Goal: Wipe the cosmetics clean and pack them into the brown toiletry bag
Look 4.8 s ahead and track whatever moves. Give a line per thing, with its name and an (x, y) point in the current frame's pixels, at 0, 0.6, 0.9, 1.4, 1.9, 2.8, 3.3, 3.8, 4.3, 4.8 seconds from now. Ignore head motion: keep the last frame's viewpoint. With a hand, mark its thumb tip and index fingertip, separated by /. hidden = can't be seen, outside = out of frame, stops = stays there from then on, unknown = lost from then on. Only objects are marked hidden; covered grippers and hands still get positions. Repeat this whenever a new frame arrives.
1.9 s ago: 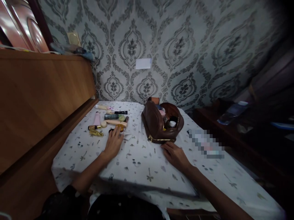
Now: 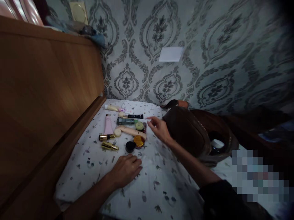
cream-yellow tube with white cap: (112, 108) (112, 108) (112, 108) (112, 108) (111, 107) (158, 156) (161, 165) (172, 162) (174, 167) (176, 164)
white wet wipe: (145, 163) (145, 163) (145, 163) (145, 163) (144, 161) (141, 158) (167, 159) (175, 158) (172, 156) (175, 159)
left hand: (140, 166)/(137, 167) (141, 166)/(138, 166) (141, 166)/(138, 166) (141, 167)/(139, 166) (143, 166)/(140, 164) (136, 154)/(133, 157) (163, 150)/(160, 151) (170, 159)/(166, 156) (163, 155)/(161, 150) (169, 164)/(163, 155)
right hand: (146, 120)/(146, 118) (134, 122)/(134, 122) (134, 123)/(135, 122) (123, 111)/(124, 109) (113, 109)/(114, 106) (157, 157)/(159, 166) (169, 161)/(165, 150) (168, 164)/(166, 158) (170, 164)/(167, 157) (172, 167)/(167, 157)

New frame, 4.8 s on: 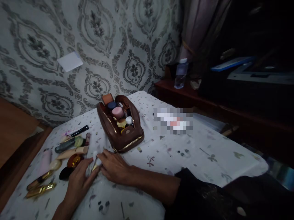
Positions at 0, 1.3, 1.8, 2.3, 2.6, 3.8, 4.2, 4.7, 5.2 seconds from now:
cream-yellow tube with white cap: (96, 166) (93, 171) (92, 171) (94, 168) (96, 169) (93, 172) (86, 175) (81, 177) (78, 181)
white wet wipe: (93, 161) (89, 169) (89, 170) (89, 171) (89, 171) (91, 171) (76, 174) (67, 190) (93, 175)
left hand: (96, 168)/(94, 161) (89, 165)/(89, 168) (86, 166)/(84, 171) (94, 167)/(93, 166) (96, 178)/(98, 161) (87, 179)/(93, 167) (73, 183)/(82, 169) (64, 185)/(71, 175) (87, 179)/(95, 166)
right hand: (102, 169)/(97, 160) (98, 178)/(94, 158) (99, 176)/(95, 160) (100, 173)/(97, 166) (100, 173)/(94, 155) (100, 173)/(93, 166) (98, 176)/(95, 168) (95, 175)/(93, 165) (100, 177)/(94, 171)

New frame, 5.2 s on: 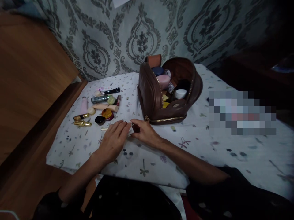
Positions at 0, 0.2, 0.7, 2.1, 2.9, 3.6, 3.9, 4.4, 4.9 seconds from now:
cream-yellow tube with white cap: (115, 129) (122, 130) (117, 133) (125, 135) (118, 137) (118, 138) (117, 133) (122, 136) (127, 131)
white wet wipe: (128, 130) (122, 132) (103, 137) hidden (100, 135) (106, 143) (104, 143) (103, 131) (118, 139)
left hand: (122, 131)/(130, 124) (119, 132)/(123, 126) (100, 138)/(105, 132) (121, 137)/(124, 130) (101, 136)/(105, 129) (104, 146)/(106, 140) (98, 143)/(105, 141) (109, 131)/(110, 122) (119, 143)/(123, 127)
right hand: (130, 134)/(126, 128) (128, 135)/(125, 127) (127, 137)/(124, 127) (127, 140)/(124, 134) (126, 140)/(124, 134) (127, 139)/(123, 135) (123, 135)/(122, 124) (127, 123)/(127, 121) (130, 119)/(130, 118)

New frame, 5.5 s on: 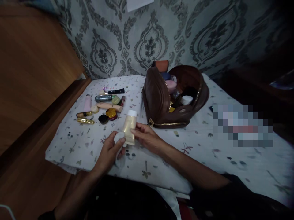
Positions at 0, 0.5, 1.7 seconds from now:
cream-yellow tube with white cap: (130, 128) (133, 138) (127, 139)
white wet wipe: (119, 141) (117, 124) (115, 127)
left hand: (128, 138)/(124, 141) (116, 126)/(120, 117) (116, 117)/(120, 124)
right hand: (132, 128)/(127, 126) (131, 132)/(127, 135) (126, 140)/(123, 137)

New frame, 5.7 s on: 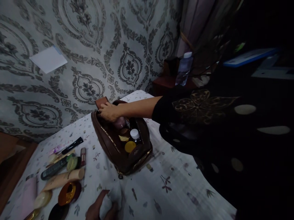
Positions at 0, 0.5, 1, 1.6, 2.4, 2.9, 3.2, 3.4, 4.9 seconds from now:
slim black cosmetic tube: (72, 146) (72, 146) (72, 146) (72, 146) (72, 146) (74, 145) (68, 141) (60, 142) (82, 178)
white wet wipe: hidden hidden hidden (90, 209) (25, 167) (51, 153) (62, 147) (53, 153) (82, 195)
right hand: (104, 118)/(104, 119) (104, 118)/(101, 115) (93, 103)/(102, 112) outside (83, 213)/outside (90, 212)/outside (92, 211)/outside (90, 209)/(86, 212) (95, 207)/(90, 203)

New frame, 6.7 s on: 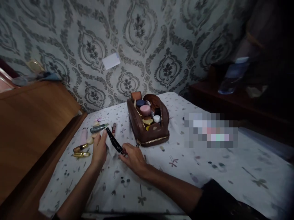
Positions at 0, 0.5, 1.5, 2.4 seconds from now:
slim black cosmetic tube: (115, 142) (113, 146) (114, 138) (133, 137)
white wet wipe: (108, 142) (106, 143) (116, 158) (108, 156)
left hand: (108, 130)/(110, 132) (102, 127)/(107, 133) (120, 146)/(120, 141) (116, 133)/(117, 145)
right hand: (121, 155)/(122, 154) (118, 158)/(121, 160) (120, 153)/(122, 154) (135, 141)/(133, 135)

